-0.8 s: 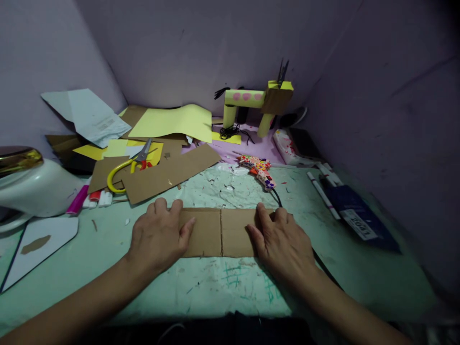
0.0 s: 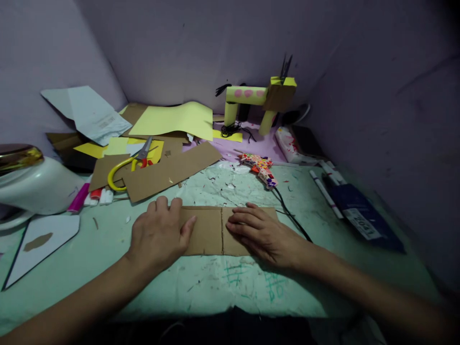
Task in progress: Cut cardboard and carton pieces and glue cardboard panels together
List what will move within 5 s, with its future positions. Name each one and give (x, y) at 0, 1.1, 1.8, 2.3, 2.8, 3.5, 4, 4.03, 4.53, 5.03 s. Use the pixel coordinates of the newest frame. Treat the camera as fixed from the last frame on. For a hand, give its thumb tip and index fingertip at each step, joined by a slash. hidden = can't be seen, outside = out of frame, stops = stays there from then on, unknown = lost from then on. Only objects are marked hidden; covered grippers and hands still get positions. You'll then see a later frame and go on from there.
left hand: (190, 215)/(178, 210) (190, 215)/(178, 211) (191, 215)/(179, 210) (192, 215)/(179, 211) (191, 215)/(179, 212) (190, 215)/(178, 212) (169, 201)/(163, 193) (167, 200)/(161, 190) (141, 206)/(140, 199) (139, 196)/(100, 165)
right hand: (241, 240)/(225, 230) (243, 249)/(224, 232) (242, 246)/(224, 231) (241, 248)/(222, 239) (245, 255)/(226, 252) (260, 224)/(252, 218) (289, 193)/(280, 187) (292, 192)/(284, 185) (314, 184)/(311, 175) (313, 185)/(310, 177)

